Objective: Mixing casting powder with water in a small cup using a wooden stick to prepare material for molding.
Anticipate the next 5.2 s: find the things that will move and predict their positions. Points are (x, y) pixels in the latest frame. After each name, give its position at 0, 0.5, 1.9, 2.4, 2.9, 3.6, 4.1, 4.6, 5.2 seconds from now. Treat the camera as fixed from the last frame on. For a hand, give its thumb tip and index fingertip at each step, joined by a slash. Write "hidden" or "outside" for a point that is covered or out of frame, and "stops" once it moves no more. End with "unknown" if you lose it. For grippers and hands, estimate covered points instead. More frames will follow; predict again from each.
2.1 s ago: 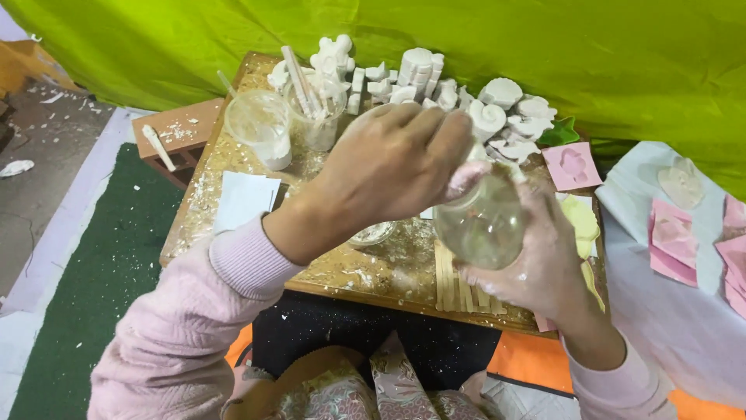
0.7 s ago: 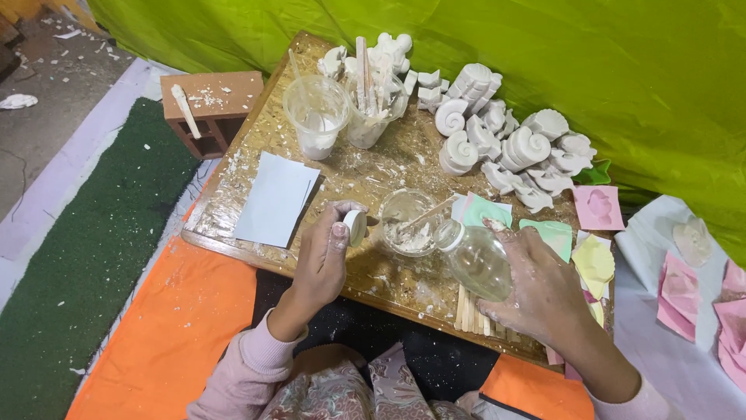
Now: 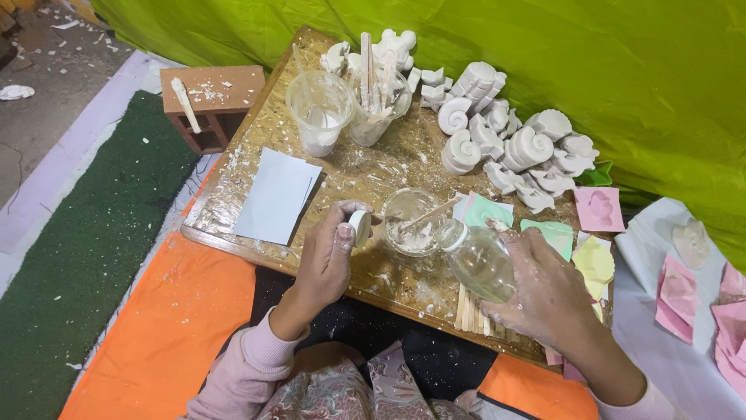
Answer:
clear plastic water bottle: (483, 261) (482, 261) (513, 243) (528, 120) (448, 116) (434, 108) stops
white bottle cap: (360, 228) (360, 228) (520, 199) (605, 38) (491, 52) (466, 53) stops
small clear mixing cup: (414, 222) (414, 222) (414, 222) (414, 222) (414, 222) (414, 222) (406, 248) (412, 262) (410, 262)
wooden stirring stick: (430, 213) (430, 213) (430, 213) (430, 213) (430, 213) (430, 213) (429, 236) hidden hidden
left hand: (349, 225)/(373, 215) (350, 225)/(373, 213) (514, 220)/(532, 172) (619, 70)/(643, 12) (496, 72)/(530, 19) (424, 235)/(380, 156) (414, 266)/(406, 220) (415, 266)/(411, 225) (413, 269)/(409, 232)
right hand: (486, 306)/(502, 235) (487, 307)/(503, 236) (486, 274)/(551, 199) (512, 140)/(605, 54) (449, 124)/(483, 68) (465, 174)/(465, 152) (457, 240)/(459, 235) (445, 271)/(447, 264) (435, 260)/(429, 262)

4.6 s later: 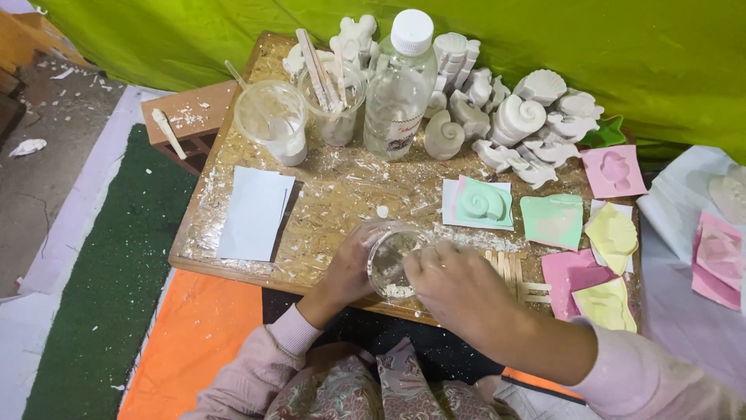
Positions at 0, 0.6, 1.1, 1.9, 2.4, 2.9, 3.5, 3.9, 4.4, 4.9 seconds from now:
small clear mixing cup: (399, 264) (399, 263) (401, 273) (401, 258) (413, 262) (418, 264) (405, 268) (401, 268) (402, 265) (402, 255)
wooden stirring stick: hidden hidden (411, 269) (426, 271) (436, 272) (434, 275) (407, 274) (399, 270) (407, 267) (403, 258)
left hand: (406, 265)/(391, 225) (405, 269)/(394, 231) (392, 274)/(395, 232) (397, 272)/(401, 228) (389, 277)/(396, 223) (391, 267)/(397, 230) (388, 263)/(399, 230) (389, 265)/(395, 226) stops
right hand: (431, 271)/(432, 264) (420, 261)/(414, 262) (440, 261)/(435, 262) (421, 268)/(412, 254) (476, 299)/(473, 290) (460, 300)/(469, 297) (430, 292)/(441, 299) (429, 288)/(430, 291) (433, 282)/(433, 278) (425, 259)/(423, 266)

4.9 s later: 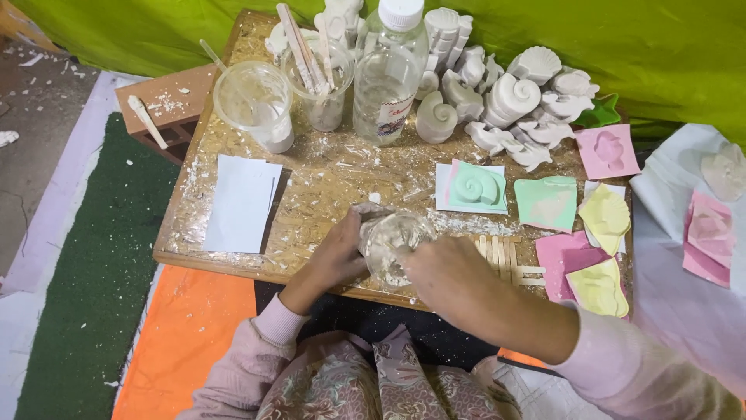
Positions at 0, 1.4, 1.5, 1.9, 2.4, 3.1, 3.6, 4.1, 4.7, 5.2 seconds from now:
small clear mixing cup: (395, 247) (389, 258) (389, 254) (392, 253) (393, 253) (392, 256) (397, 248) (397, 237) (403, 235) (405, 231)
left hand: (382, 264)/(375, 220) (389, 267)/(388, 222) (384, 266)/(385, 222) (386, 265)/(386, 215) (381, 268)/(379, 219) (385, 264)/(386, 224) (390, 265)/(389, 209) (401, 261)/(401, 213) (395, 251)/(390, 213) (385, 261)/(389, 204)
right hand: (418, 251)/(416, 259) (408, 245)/(402, 246) (405, 254)/(398, 255) (424, 252)/(412, 257) (424, 250)/(419, 253) (415, 250)/(417, 255) (416, 245)/(418, 245) (414, 233)/(417, 237) (427, 236)/(435, 242) (441, 224)/(445, 235)

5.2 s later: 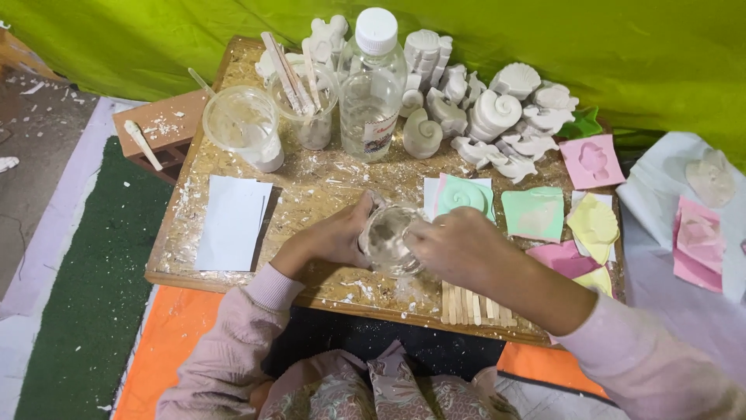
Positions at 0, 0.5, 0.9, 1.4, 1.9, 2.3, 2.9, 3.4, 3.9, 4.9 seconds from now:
small clear mixing cup: (393, 239) (394, 242) (390, 247) (389, 244) (390, 247) (388, 240) (379, 218) stops
left hand: (374, 269)/(377, 213) (361, 266)/(379, 219) (367, 274)/(376, 222) (366, 269)/(380, 219) (369, 275)/(380, 223) (382, 269)/(386, 222) (346, 281)/(357, 170) (367, 225)/(360, 209) (368, 226)/(363, 204) (368, 229)/(362, 211)
right hand: (427, 231)/(431, 242) (409, 234)/(413, 239) (412, 238)/(417, 245) (411, 242)/(421, 250) (418, 239)/(428, 247) (402, 240)/(403, 245) (396, 208)/(391, 192) (347, 148)/(373, 169) (269, 24)/(275, 44) (299, 63)/(308, 70)

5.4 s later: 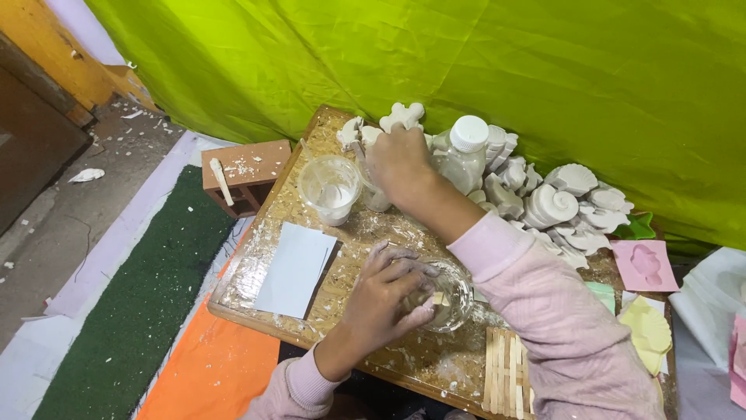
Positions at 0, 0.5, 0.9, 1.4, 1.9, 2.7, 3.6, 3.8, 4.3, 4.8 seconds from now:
small clear mixing cup: (442, 295) (442, 295) (442, 295) (442, 295) (442, 295) (442, 295) (442, 295) (442, 295) (435, 314) (442, 332)
wooden stirring stick: (438, 299) (429, 272) (435, 279) (440, 280) (435, 262) (430, 271) (383, 167) hidden hidden hidden
wooden stirring stick: (361, 145) (496, 276) (467, 283) (462, 287) (461, 290) (473, 297) (460, 295) (452, 294) (443, 308) hidden
left hand: (433, 307)/(430, 289) (428, 265)/(422, 258) (442, 269)/(431, 264) (444, 266)/(436, 260) (435, 264)/(442, 261) (438, 270)/(428, 263) (383, 177)/(388, 154) (402, 223)/(392, 209) (439, 344)/(437, 287) (441, 339)/(447, 313)
right hand: (382, 162)/(390, 164) (576, 267)/(546, 274) (502, 284)/(487, 290) (518, 280)/(497, 282) (517, 275)/(499, 282) (515, 271)/(494, 278) (493, 286)/(491, 290) (479, 284)/(476, 287) (474, 285)/(469, 290) (466, 358)/(459, 341)

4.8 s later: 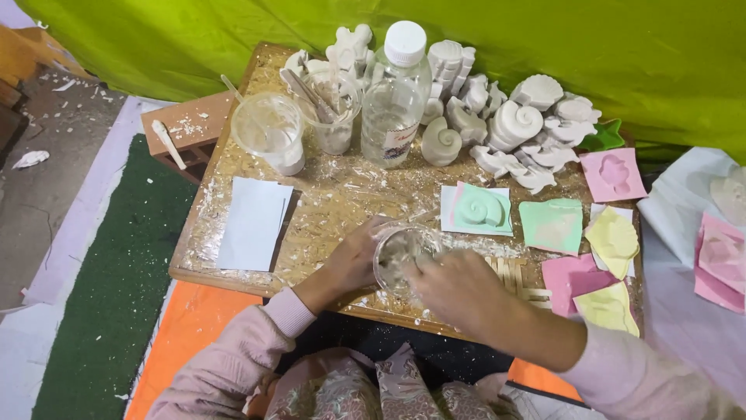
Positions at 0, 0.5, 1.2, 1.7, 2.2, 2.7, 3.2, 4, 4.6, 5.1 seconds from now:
clear plastic water bottle: (394, 105) (394, 105) (394, 105) (394, 105) (394, 105) (394, 105) (394, 105) (418, 106) (490, 232) (468, 263)
white bottle cap: (404, 42) (404, 42) (404, 42) (404, 42) (404, 42) (404, 42) (404, 42) (423, 28) (449, 209) (379, 199)
small clear mixing cup: (404, 259) (407, 257) (403, 264) (402, 254) (405, 262) (398, 259) (395, 236) (382, 250) stops
wooden stirring stick: hidden hidden hidden hidden (412, 270) (411, 257) (410, 243) (385, 239) (385, 239) hidden
left hand: (405, 266)/(408, 240) (401, 265)/(407, 232) (398, 263)/(402, 234) (396, 264)/(399, 242) (394, 267)/(398, 241) (397, 263)/(398, 239) (397, 265)/(394, 213) (307, 226)/(284, 186) (424, 209)/(420, 181) (386, 204)/(363, 191)
right hand: (429, 280)/(421, 264) (423, 255)/(422, 256) (414, 260)/(417, 262) (414, 251)/(422, 253) (437, 253)/(436, 258) (413, 252)/(420, 258) (431, 232)/(419, 223) (375, 123)/(440, 43) (468, 275)/(501, 171) (475, 311)/(481, 223)

